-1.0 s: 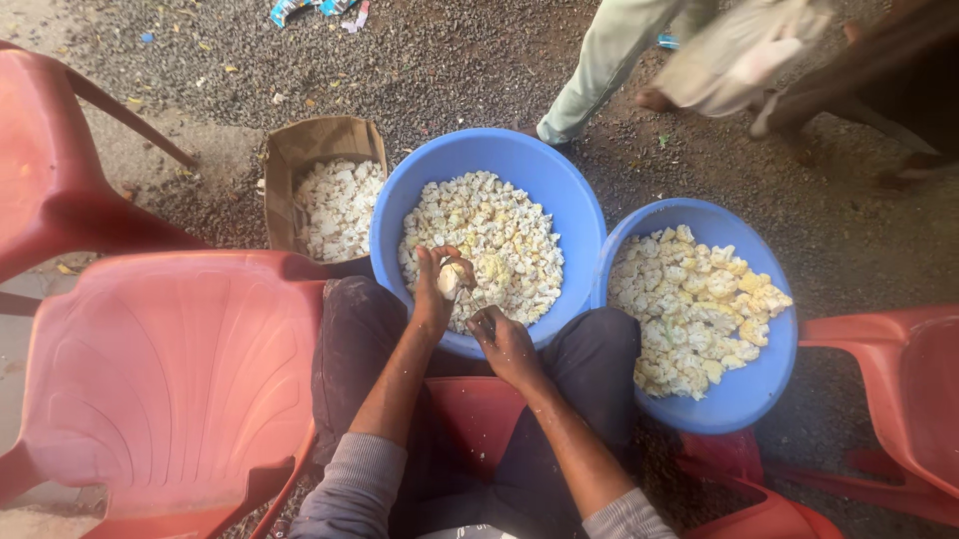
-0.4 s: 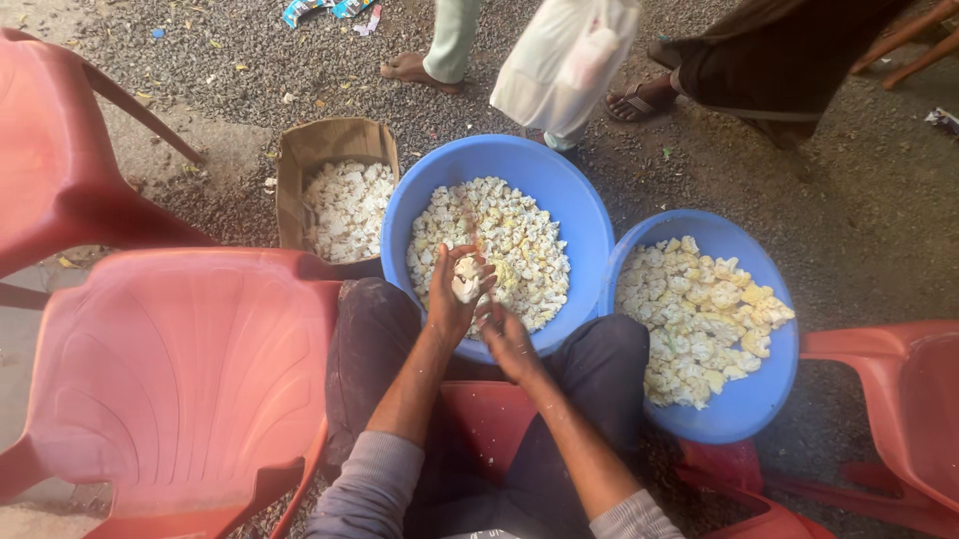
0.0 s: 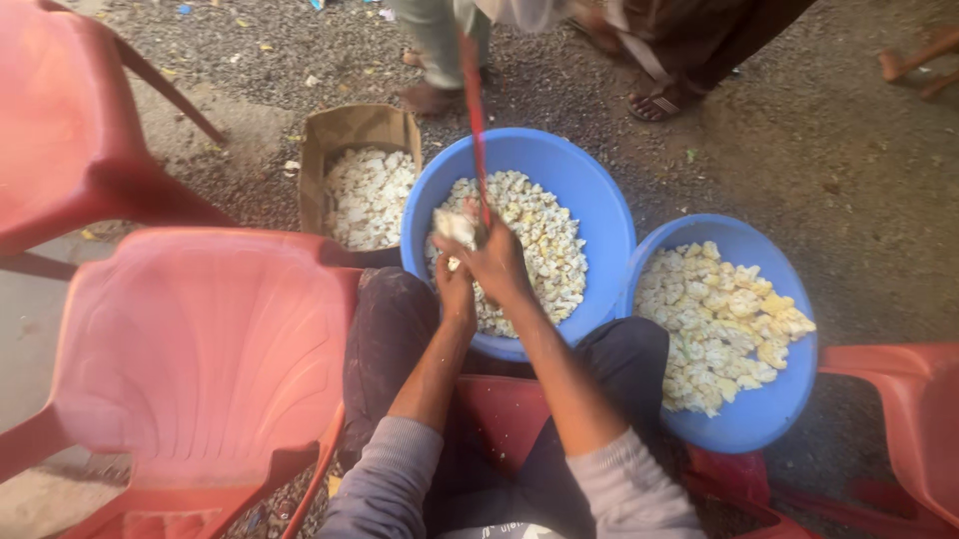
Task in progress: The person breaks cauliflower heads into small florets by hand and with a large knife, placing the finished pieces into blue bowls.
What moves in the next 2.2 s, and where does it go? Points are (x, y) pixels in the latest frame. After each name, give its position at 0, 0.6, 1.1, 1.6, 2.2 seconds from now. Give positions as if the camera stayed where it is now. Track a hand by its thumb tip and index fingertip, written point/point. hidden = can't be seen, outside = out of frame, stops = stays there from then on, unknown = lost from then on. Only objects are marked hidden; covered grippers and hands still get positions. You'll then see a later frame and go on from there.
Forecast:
large knife with red blade: (478, 150) (492, 259) (510, 275) (535, 269) (509, 265)
cauliflower piece: (454, 228) (491, 269) (487, 271) (489, 264) hidden
left hand: (466, 257)/(458, 247) (469, 251)/(493, 256) (498, 262)/(508, 257) (493, 268)/(495, 254) (464, 254)/(455, 248)
right hand: (442, 239)/(465, 213) (500, 326)/(513, 329) (499, 321)/(498, 331) (515, 306)/(511, 313) (496, 313)/(499, 323)

